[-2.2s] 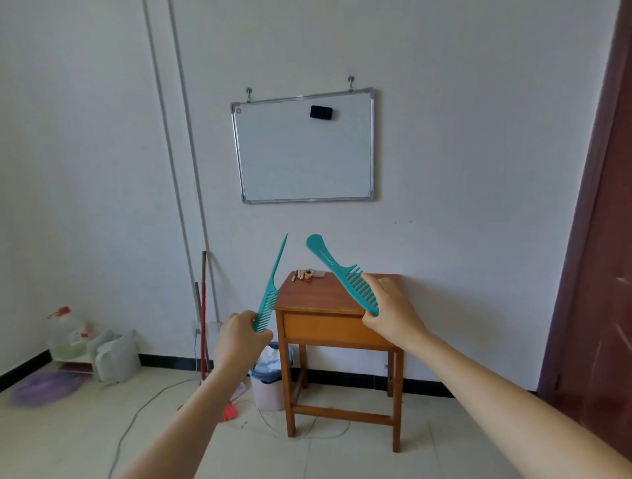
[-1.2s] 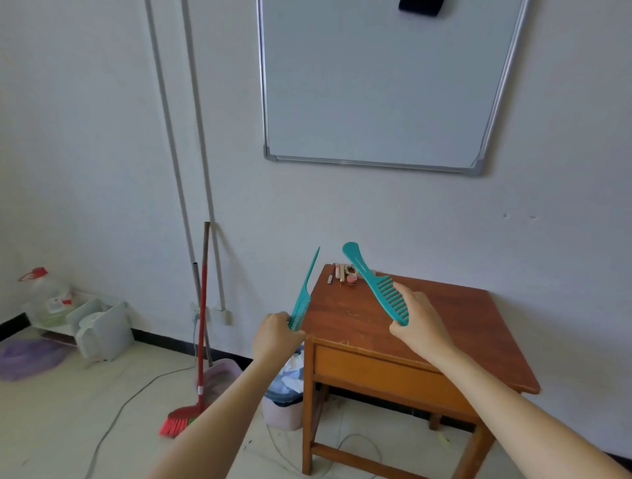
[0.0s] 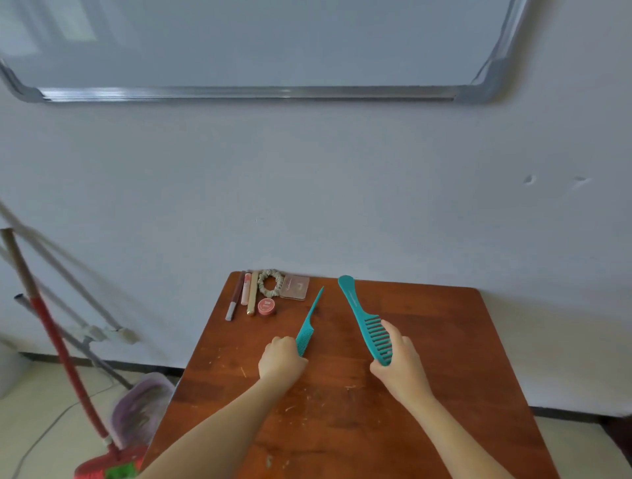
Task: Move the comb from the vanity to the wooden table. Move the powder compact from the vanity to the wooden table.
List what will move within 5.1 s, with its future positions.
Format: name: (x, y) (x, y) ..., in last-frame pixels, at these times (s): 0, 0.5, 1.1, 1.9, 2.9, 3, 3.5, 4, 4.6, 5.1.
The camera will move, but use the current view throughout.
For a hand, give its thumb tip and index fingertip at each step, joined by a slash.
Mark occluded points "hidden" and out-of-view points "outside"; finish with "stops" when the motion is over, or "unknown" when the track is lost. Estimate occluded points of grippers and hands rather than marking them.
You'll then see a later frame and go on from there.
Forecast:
teal wide-tooth comb: (365, 319) (353, 318) (314, 314) (312, 317) hidden hidden hidden hidden hidden hidden
left hand: (303, 353)/(293, 341) (308, 341)/(296, 329) (262, 365)/(259, 339) (310, 371)/(308, 366) unknown
right hand: (368, 358)/(381, 318) (355, 355)/(372, 318) (308, 343)/(328, 321) (364, 417)/(386, 401) unknown

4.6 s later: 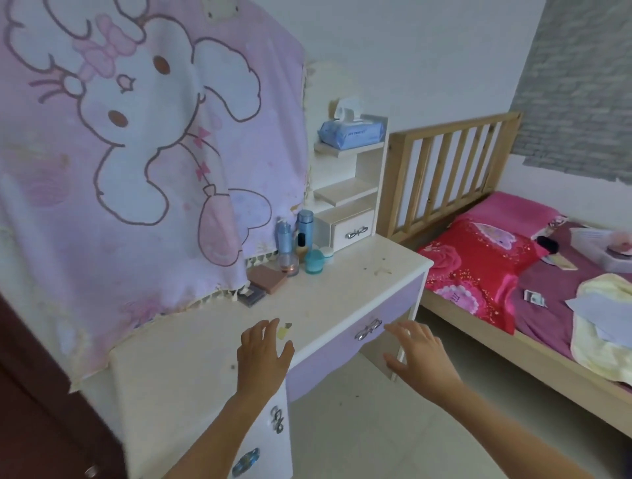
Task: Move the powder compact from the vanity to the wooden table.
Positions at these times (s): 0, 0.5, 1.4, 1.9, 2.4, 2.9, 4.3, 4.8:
dark compact with clear lid: (251, 294) (251, 294) (251, 294) (251, 294) (251, 294) (248, 291) (264, 368) outside
pink rectangular makeup case: (267, 278) (267, 278) (267, 278) (267, 278) (266, 275) (291, 273) (281, 309) (346, 405)
left hand: (287, 339)/(275, 317) (291, 311)/(278, 299) (253, 303)/(238, 302) (248, 319)/(230, 320) (251, 296)/(235, 297) (261, 288)/(237, 292) (288, 359)/(252, 380) outside
right hand: (383, 350)/(382, 320) (367, 301)/(366, 282) (289, 276)/(285, 271) (277, 307)/(273, 291) (282, 310)/(269, 296) (308, 300)/(291, 281) (300, 322)/(268, 305) (367, 416)/(311, 403)

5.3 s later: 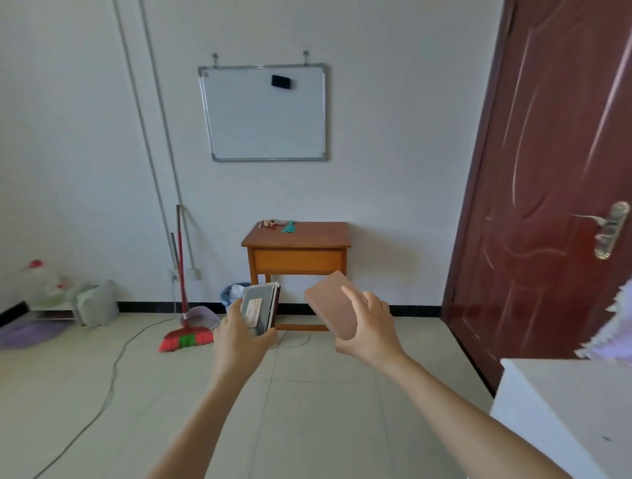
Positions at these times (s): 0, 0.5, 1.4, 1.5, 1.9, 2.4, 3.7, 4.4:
dark compact with clear lid: (259, 308) (255, 274) (268, 253) (265, 245) (266, 243) (276, 225) (300, 222) (299, 222)
pink rectangular makeup case: (335, 304) (319, 262) (299, 238) (295, 230) (293, 233) (301, 216) (316, 212) (307, 213)
left hand: (273, 331)/(244, 298) (268, 288)/(242, 265) (275, 260)/(263, 250) (272, 251)/(260, 242) (271, 247)/(262, 242) (281, 228)/(272, 222) (305, 223)/(297, 221) (282, 220)/(274, 216)
right hand: (331, 338)/(343, 282) (316, 287)/(326, 247) (300, 258)/(303, 235) (296, 249)/(300, 227) (292, 250)/(300, 233) (301, 228)/(308, 217) (315, 224)/(323, 218) (304, 224)/(312, 220)

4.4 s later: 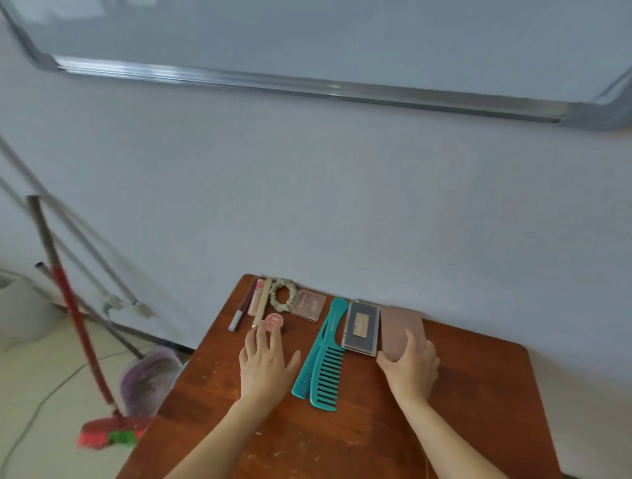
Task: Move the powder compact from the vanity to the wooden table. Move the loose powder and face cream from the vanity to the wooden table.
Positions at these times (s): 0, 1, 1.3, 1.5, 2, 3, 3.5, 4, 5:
pink rectangular makeup case: (402, 333) (405, 362) stops
left hand: (301, 344)/(276, 312) outside unknown
right hand: (378, 352)/(408, 330) outside unknown

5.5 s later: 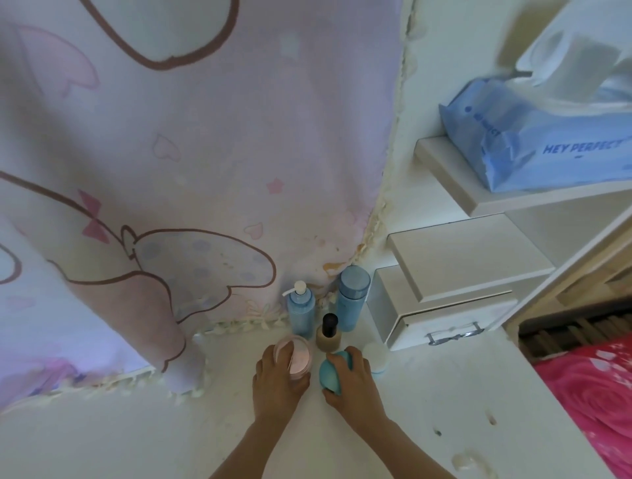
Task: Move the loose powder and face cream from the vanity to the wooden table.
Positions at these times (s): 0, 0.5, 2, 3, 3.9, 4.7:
round pink loose powder jar: (294, 357) (268, 367) hidden hidden hidden hidden
teal face cream jar: (335, 371) (330, 377) outside hidden hidden hidden
left hand: (308, 370)/(287, 337) (284, 384)/(261, 353) unknown
right hand: (322, 397)/(325, 358) (318, 393)/(316, 356) outside unknown

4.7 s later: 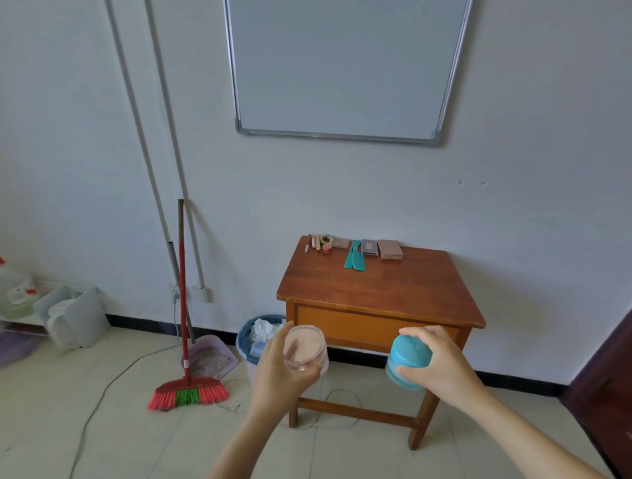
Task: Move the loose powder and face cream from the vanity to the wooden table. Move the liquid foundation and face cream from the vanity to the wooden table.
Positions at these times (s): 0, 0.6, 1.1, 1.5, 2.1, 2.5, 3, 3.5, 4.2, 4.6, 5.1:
round pink loose powder jar: (305, 350) (304, 271) (342, 249) (401, 242) (416, 238) (410, 240) (409, 245) (408, 246) (408, 246) (408, 246) hidden
teal face cream jar: (409, 360) (371, 277) (399, 267) (441, 261) (439, 253) (431, 249) (427, 246) (429, 246) (429, 246) (429, 246) hidden
left hand: (324, 362)/(297, 323) (317, 274)/(301, 257) (353, 253)/(342, 237) (408, 244)/(398, 231) (423, 241)/(410, 229) (416, 244)/(405, 232) (415, 252)/(403, 239) (420, 235)/(409, 225) (459, 243)/(463, 230) (514, 309)/(535, 289) unknown
right hand: (393, 367)/(395, 329) (360, 278)/(363, 258) (388, 265)/(395, 250) (433, 258)/(438, 247) (433, 251)/(435, 242) (425, 248)/(427, 239) (422, 246)/(424, 236) (432, 241)/(438, 231) (493, 284)/(521, 275) (519, 410)/(576, 404) unknown

